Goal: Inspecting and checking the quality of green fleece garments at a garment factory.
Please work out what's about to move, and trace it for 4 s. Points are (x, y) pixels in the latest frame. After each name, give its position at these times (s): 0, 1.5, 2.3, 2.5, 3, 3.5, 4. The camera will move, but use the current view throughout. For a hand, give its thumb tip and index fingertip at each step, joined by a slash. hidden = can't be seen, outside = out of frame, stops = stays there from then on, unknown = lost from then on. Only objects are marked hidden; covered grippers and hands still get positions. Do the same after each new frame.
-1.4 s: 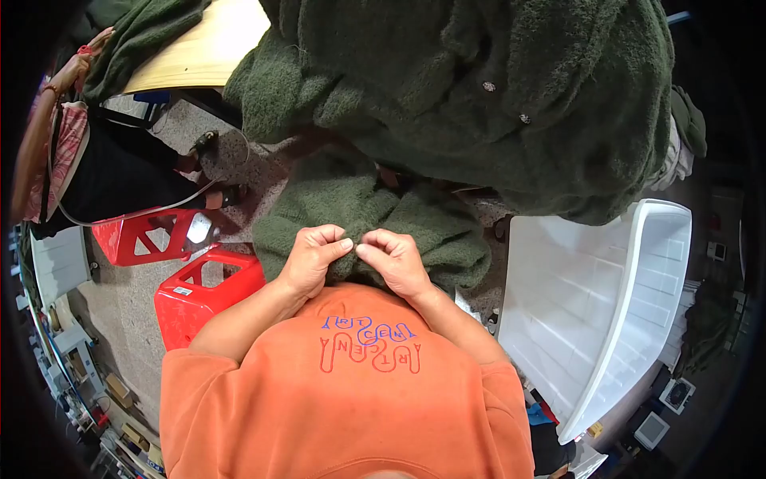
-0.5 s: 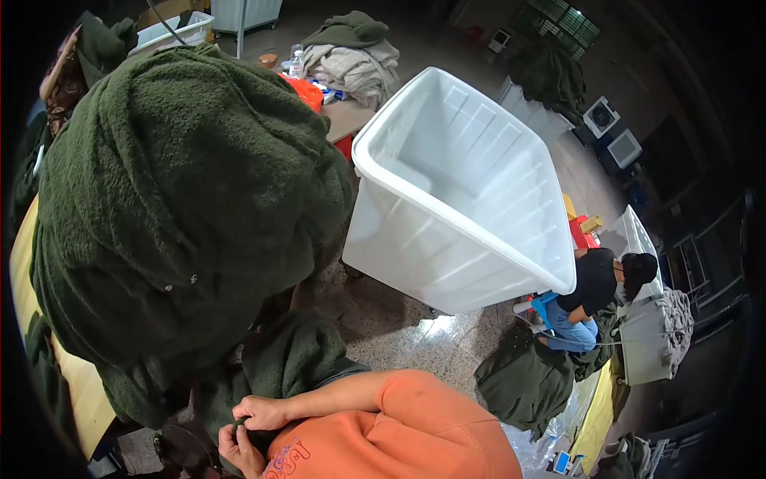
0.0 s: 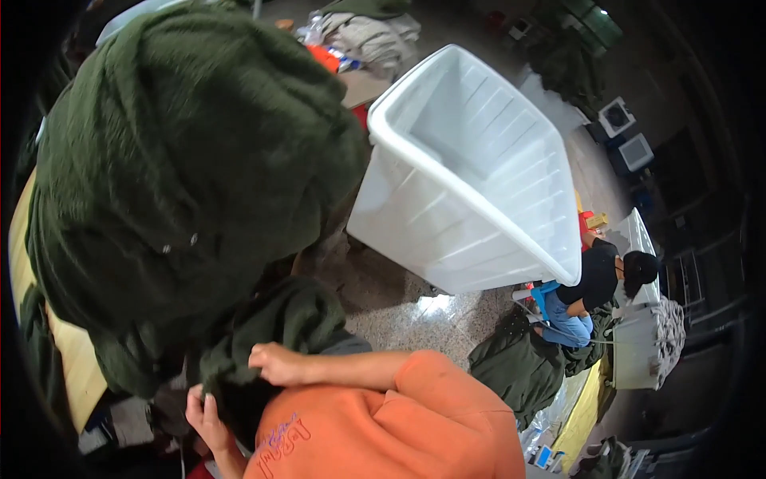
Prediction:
green fleece cardigan with buttons: (269, 339) (234, 368) (229, 375) (228, 374) (224, 368) (228, 372) (234, 365)
left hand: (210, 394)/(212, 391) (247, 396)/(240, 392) (238, 400)/(235, 400) (238, 398)/(235, 399) (235, 397)/(229, 393) (240, 398)/(241, 401) (245, 395)/(247, 396)
right hand: (264, 373)/(253, 371) (259, 385)/(246, 384) (253, 387)/(247, 386) (255, 388)/(244, 387) (247, 383)/(240, 378) (261, 380)/(238, 369) (257, 394)/(260, 393)

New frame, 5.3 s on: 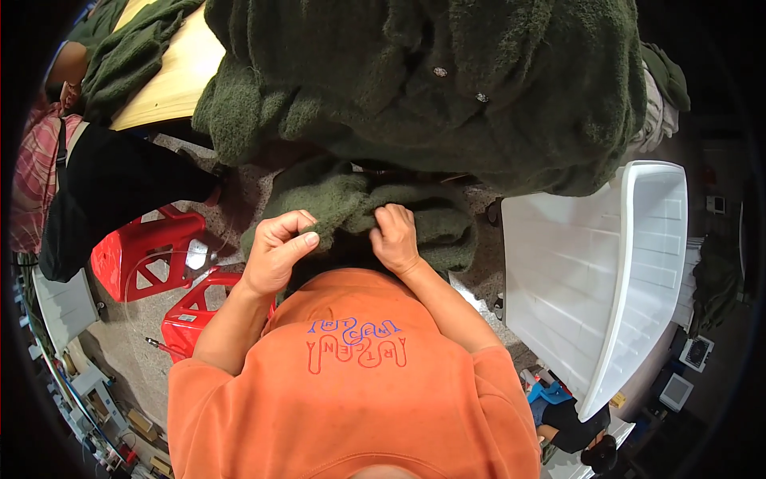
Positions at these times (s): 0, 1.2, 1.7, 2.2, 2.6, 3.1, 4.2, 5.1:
green fleece cardigan with buttons: (357, 210) (353, 218) (351, 216) (390, 213) (362, 211) (355, 215) (347, 215) (348, 220)
left hand: (317, 239)/(312, 244) (264, 199)/(266, 204) (336, 241)/(337, 249) (321, 248)/(322, 240) (327, 254)/(329, 249) (325, 249)/(325, 245) (316, 237)/(318, 233) (320, 243)/(318, 242)
right hand: (373, 229)/(374, 211) (406, 236)/(403, 224) (354, 258)/(348, 253) (336, 252)/(334, 247) (350, 252)/(343, 242) (348, 253)/(346, 247) (377, 231)/(366, 216) (391, 222)/(384, 214)

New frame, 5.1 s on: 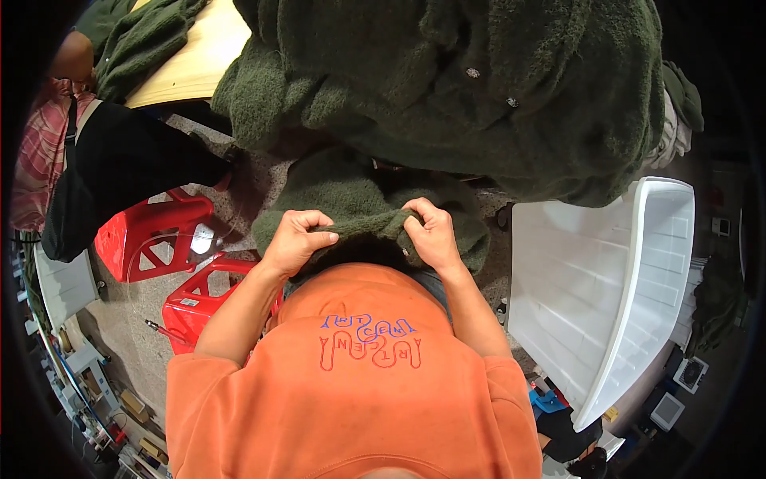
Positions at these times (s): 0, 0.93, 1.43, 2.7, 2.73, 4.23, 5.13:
green fleece cardigan with buttons: (365, 213) (384, 208) (389, 212) (434, 223) (432, 221) (412, 218) (442, 233)
left hand: (336, 235)/(333, 234) (320, 265)/(323, 269) (270, 216)/(274, 218) (327, 244)/(326, 234) (326, 244)/(325, 234) (339, 235)/(343, 237) (339, 205)/(341, 199)
right hand: (408, 218)/(402, 210) (395, 209)/(412, 196) (398, 259)/(421, 224) (341, 256)/(345, 250) (340, 255)/(344, 249) (357, 241)/(364, 244) (370, 223)/(365, 217)

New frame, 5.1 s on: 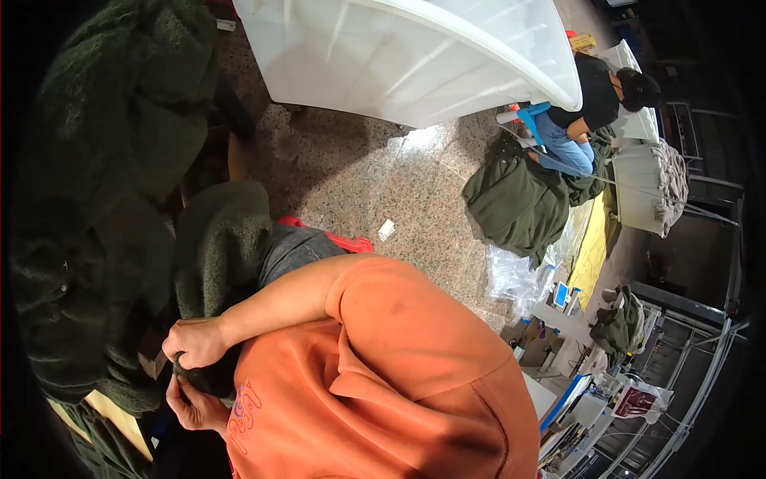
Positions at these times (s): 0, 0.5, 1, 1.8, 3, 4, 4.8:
green fleece cardigan with buttons: (219, 263) (165, 322) (148, 360) (147, 385) (139, 382) (67, 295) (126, 430)
left hand: (177, 378)/(173, 376) (198, 378)/(194, 380) (209, 380)/(204, 384) (171, 358)/(167, 354) unknown
right hand: (186, 362)/(184, 361) (203, 363)/(199, 367) (201, 364)/(192, 369) (242, 371)/(228, 355) (163, 314)/(171, 333) (287, 131)/(271, 122) (295, 201)/(284, 173)

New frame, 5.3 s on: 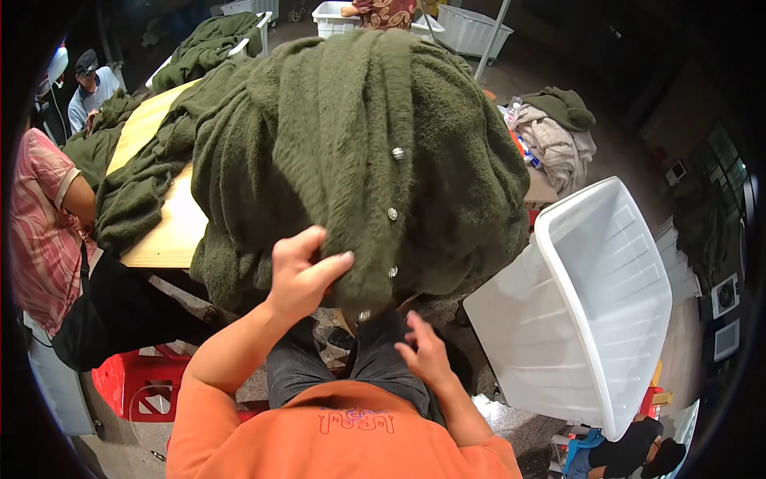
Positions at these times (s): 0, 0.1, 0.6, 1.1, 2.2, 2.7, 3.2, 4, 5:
green fleece cardigan with buttons: (353, 162) (345, 177) (339, 244) (345, 261) (336, 346) (341, 351) (352, 351) (323, 356) (326, 351)
left hand: (347, 258)/(333, 259) (335, 306)/(319, 302) (306, 323)/(271, 293) (231, 156)/(251, 139) (353, 355)/(348, 361) (296, 351)/(292, 350) (284, 356)/(286, 350) (333, 367)/(339, 361) (335, 363)/(338, 365)
right hand: (396, 347)/(408, 315) (394, 325)/(413, 292) (390, 456)/(391, 446) outside/(445, 478) (353, 365)/(351, 344) (395, 355)/(398, 345) (418, 346)/(422, 339) (349, 367)/(340, 354) (340, 371)/(331, 365)

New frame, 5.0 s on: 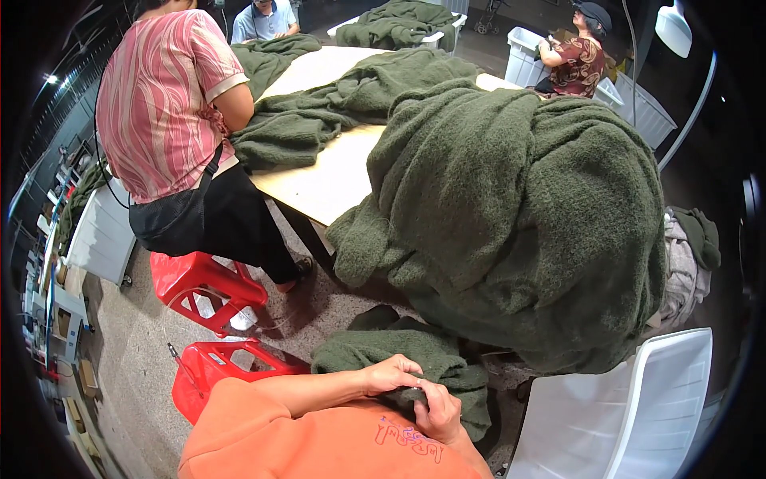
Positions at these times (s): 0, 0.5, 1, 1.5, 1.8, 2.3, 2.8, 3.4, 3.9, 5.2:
green fleece cardigan with buttons: (405, 362) (408, 357) (408, 355) (403, 355) (402, 356) (405, 356) (405, 354) (404, 351) (422, 355) (420, 356)
left hand: (419, 384)/(420, 387) (421, 383)/(422, 385) (408, 381)/(416, 377) (408, 374)/(412, 371) (406, 374)/(412, 371) (400, 364)/(401, 359) (404, 381)/(406, 378) (408, 379)/(409, 378) (393, 339)/(394, 338) (405, 377)/(410, 373)
right hand: (422, 395)/(421, 387) (424, 396)/(424, 389) (419, 388)/(419, 379) (422, 383)/(421, 378) (423, 378)/(421, 373) (451, 376)/(453, 365) (406, 388)/(411, 379) (411, 377)/(411, 373) (445, 386)/(444, 374) (421, 387)/(420, 376)

